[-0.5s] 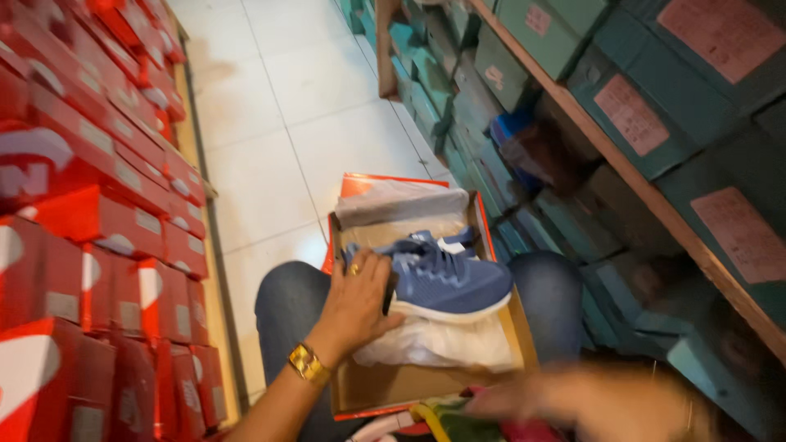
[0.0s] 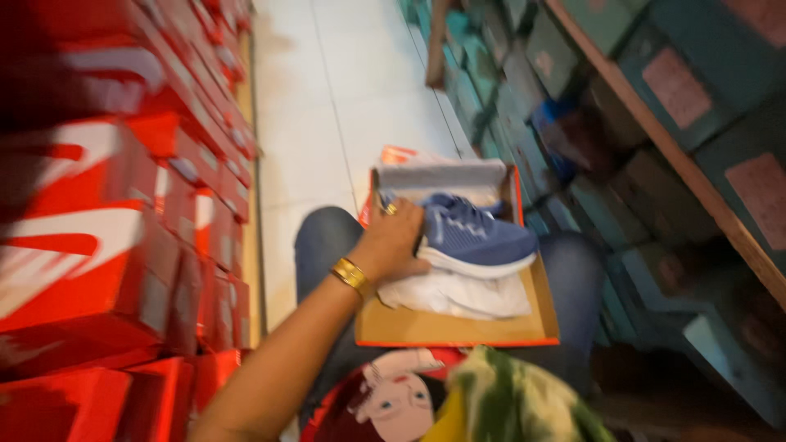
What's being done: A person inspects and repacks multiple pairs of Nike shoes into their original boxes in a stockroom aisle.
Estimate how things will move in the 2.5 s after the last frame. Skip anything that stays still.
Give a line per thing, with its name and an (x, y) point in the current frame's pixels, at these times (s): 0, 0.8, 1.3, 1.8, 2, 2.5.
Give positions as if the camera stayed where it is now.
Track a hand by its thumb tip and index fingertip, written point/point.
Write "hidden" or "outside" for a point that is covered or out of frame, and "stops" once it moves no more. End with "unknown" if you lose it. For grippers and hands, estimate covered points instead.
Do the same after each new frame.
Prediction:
blue Nike sneaker with white sole and black tag: (467, 241) (468, 244) (431, 148) (415, 150) (386, 127) (415, 94)
grey cleaning cloth: (589, 138) (581, 133) (576, 131) (437, 91) (407, 221) (435, 217)
left hand: (431, 277)/(421, 230) (401, 268)/(409, 248) (406, 219)/(403, 205) (423, 218)/(408, 204) (397, 209)/(380, 194) (410, 191)/(402, 166)

